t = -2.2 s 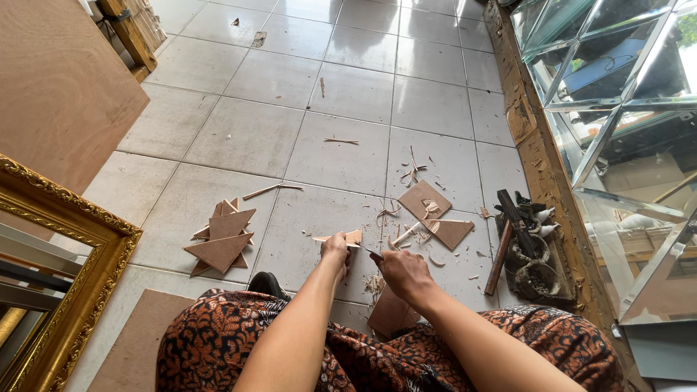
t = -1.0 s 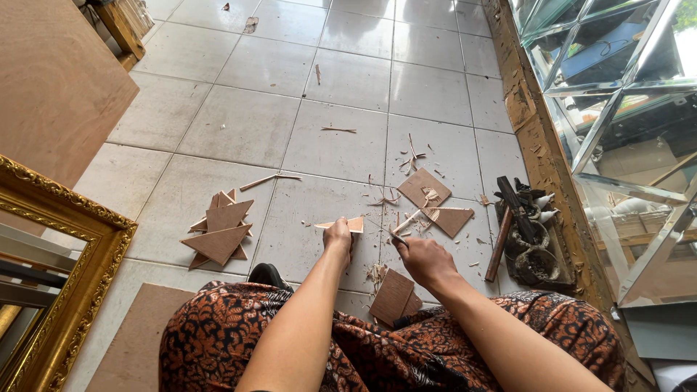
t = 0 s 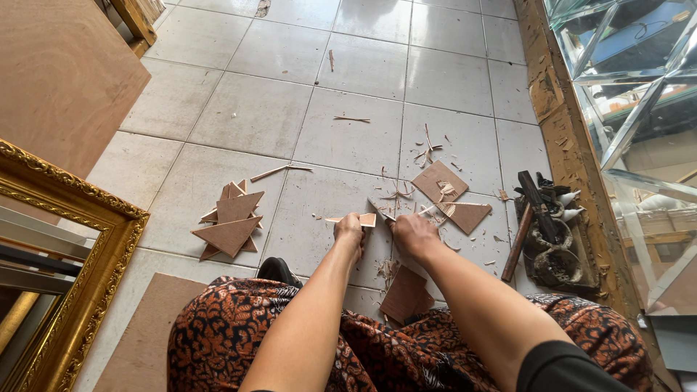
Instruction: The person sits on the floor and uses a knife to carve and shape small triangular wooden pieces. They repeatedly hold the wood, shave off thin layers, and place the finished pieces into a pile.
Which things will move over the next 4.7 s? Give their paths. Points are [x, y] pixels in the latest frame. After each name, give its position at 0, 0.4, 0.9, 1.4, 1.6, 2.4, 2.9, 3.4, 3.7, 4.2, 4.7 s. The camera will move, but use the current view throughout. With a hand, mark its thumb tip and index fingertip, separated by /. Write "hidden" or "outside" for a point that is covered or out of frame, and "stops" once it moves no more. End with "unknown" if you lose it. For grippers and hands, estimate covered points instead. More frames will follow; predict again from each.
utility knife: [383, 216] [403, 211] [415, 207] [398, 235] [398, 235] [413, 210] [398, 228] [393, 234] [391, 238] [383, 224] [431, 202]
plywood triangle: [358, 220] [374, 223] [377, 224] [370, 220] [374, 220] [366, 221] [360, 218] [354, 219] [354, 221] [357, 222] [381, 212]
left hand: [358, 217]/[364, 226] [376, 218]/[374, 233] [392, 231]/[383, 228] [369, 228]/[371, 227] [370, 228]/[374, 230] [372, 210]/[358, 218] [356, 215]/[362, 222] [353, 219]/[360, 226] [352, 220]/[361, 229] [356, 220]/[363, 231] [382, 219]/[375, 214]
right hand: [393, 222]/[403, 236] [401, 223]/[402, 240] [402, 222]/[403, 231] [399, 241]/[405, 252] [403, 246]/[408, 256] [408, 220]/[403, 238] [406, 229]/[404, 245] [397, 238]/[404, 254] [394, 237]/[400, 255] [388, 231]/[395, 247] [424, 218]/[418, 228]

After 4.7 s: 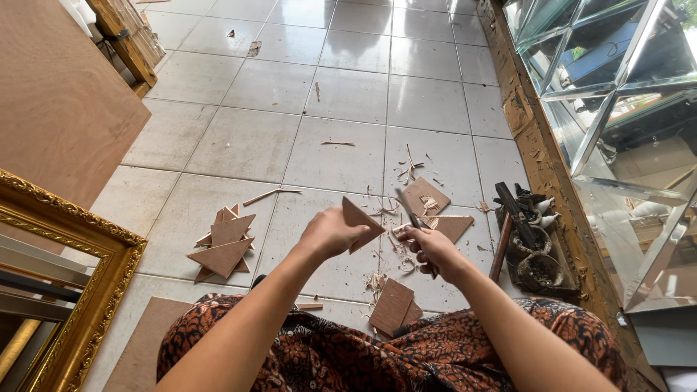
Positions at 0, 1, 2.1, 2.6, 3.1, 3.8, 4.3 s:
utility knife: [411, 213] [410, 209] [413, 212] [412, 214] [398, 217] [367, 230] [436, 219]
plywood triangle: [360, 223] [341, 208] [338, 209] [352, 222] [354, 235] [273, 241] [273, 241]
plywood triangle: [452, 225] [452, 225] [452, 225] [452, 225] [452, 225] [452, 225] [469, 237]
left hand: [363, 230]/[357, 227] [348, 208]/[338, 209] [345, 208]/[334, 211] [365, 222]/[350, 219] [362, 241]/[348, 229] [349, 209]/[340, 210] [366, 256]/[364, 228]
right hand: [405, 228]/[401, 239] [393, 222]/[396, 223] [399, 225]/[396, 227] [396, 228]/[396, 229] [383, 233]/[384, 233] [356, 249]/[352, 248] [431, 235]/[432, 218]

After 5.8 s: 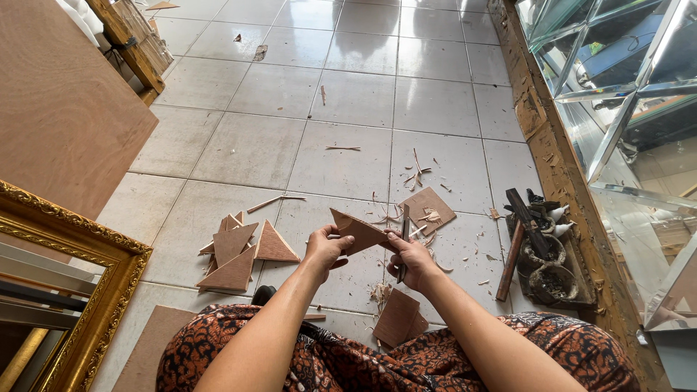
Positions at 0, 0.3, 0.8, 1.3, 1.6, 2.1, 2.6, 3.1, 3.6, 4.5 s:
utility knife: [405, 228] [405, 227] [371, 257] [368, 258] [366, 259] [364, 259] [376, 253] [373, 261] [369, 261] [366, 247]
plywood triangle: [358, 231] [360, 244] [341, 244] [336, 240] [337, 240] [337, 239] [344, 244] stops
left hand: [354, 240]/[349, 233] [369, 241]/[361, 251] [337, 239]/[347, 254] [331, 237]/[341, 250] [331, 235]/[343, 248] [331, 236]/[342, 248] [336, 242]/[348, 252] stops
right hand: [387, 235]/[387, 229] [384, 235]/[386, 233] [370, 258]/[381, 274] [368, 259]/[381, 276] [365, 259]/[379, 276] [363, 260]/[378, 276] [376, 257]/[389, 275] [372, 261]/[388, 282] [367, 260]/[383, 279] [366, 247]/[379, 264]

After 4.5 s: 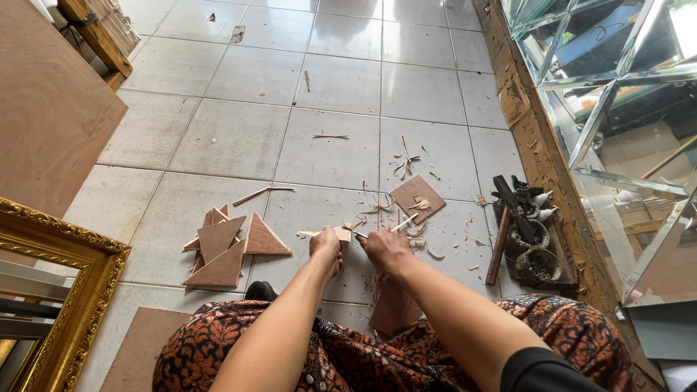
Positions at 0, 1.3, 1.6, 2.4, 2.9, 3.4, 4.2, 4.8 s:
utility knife: [359, 236] [397, 215] [402, 218] [361, 255] [354, 253] [351, 248] stops
plywood triangle: [337, 234] [370, 244] [365, 223] [329, 242] stops
left hand: [330, 232]/[338, 241] [365, 262]/[363, 247] [350, 215]/[345, 218] [328, 234]/[328, 246] stops
right hand: [359, 236]/[373, 253] [373, 225]/[378, 230] [383, 229]/[391, 234] [360, 255]/[379, 278] [352, 250]/[373, 273] [347, 243]/[370, 267] [355, 235]/[371, 263] [350, 238]/[371, 262]

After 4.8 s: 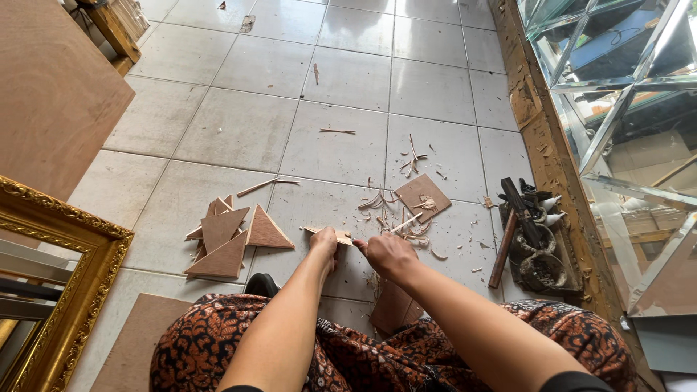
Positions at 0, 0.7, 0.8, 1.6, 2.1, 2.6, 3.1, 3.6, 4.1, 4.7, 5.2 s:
utility knife: [357, 243] [360, 245] [360, 243] [402, 218] [387, 233] [365, 252] [366, 251] [364, 245] [297, 217] [267, 222] [443, 200]
plywood triangle: [335, 235] [339, 237] [340, 239] [361, 232] [343, 239] [341, 242] [343, 242] [340, 242] [231, 217] [209, 244] [201, 254]
pile of plywood triangles: [219, 238] [219, 238] [219, 238] [219, 238] [219, 238] [219, 238] [219, 238] [219, 238] [219, 238] [208, 253] [204, 253]
left hand: [335, 232]/[330, 240] [335, 234]/[333, 240] [336, 235]/[335, 241] [385, 243]/[375, 243] [347, 230]/[338, 244] [339, 238]/[335, 248] [344, 236]/[341, 248] [340, 236]/[335, 248] [241, 234]/[237, 223] [199, 242]/[176, 246] [344, 237]/[339, 223]
right hand: [356, 235]/[376, 259] [358, 239]/[380, 265] [357, 239]/[379, 264] [385, 228]/[383, 236] [384, 234]/[387, 257] [366, 249]/[381, 273] [367, 248]/[380, 273] [362, 242]/[377, 261] [287, 228]/[286, 233] [260, 235]/[256, 237] [424, 214]/[444, 195]

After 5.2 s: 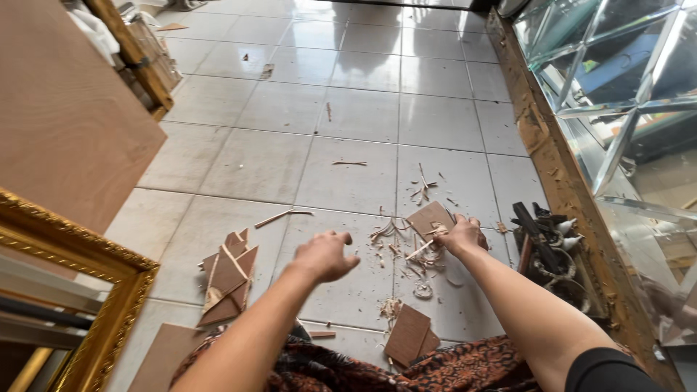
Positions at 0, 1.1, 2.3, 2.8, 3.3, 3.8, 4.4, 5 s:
utility knife: [453, 221] [457, 199] [498, 193] [424, 217] [419, 232] [387, 218] [378, 217] [377, 220]
square plywood piece: [431, 222] [435, 206] [468, 182] [401, 228] [394, 230] [386, 230] [381, 230] [379, 230]
stack of small plywood rectangles: [411, 336] [354, 220] [359, 227] [344, 228] [329, 217] stops
left hand: [355, 257]/[350, 245] [399, 222]/[395, 206] [445, 246]/[439, 217] [350, 208]/[351, 192] [385, 266]/[391, 240] [379, 255]/[379, 241] stops
right hand: [434, 235]/[454, 216] [444, 214]/[455, 196] [478, 192]/[484, 197] [415, 229]/[416, 230] [412, 246]/[414, 244] [392, 230]/[396, 233] [384, 231]/[389, 231] [383, 235]/[390, 233]

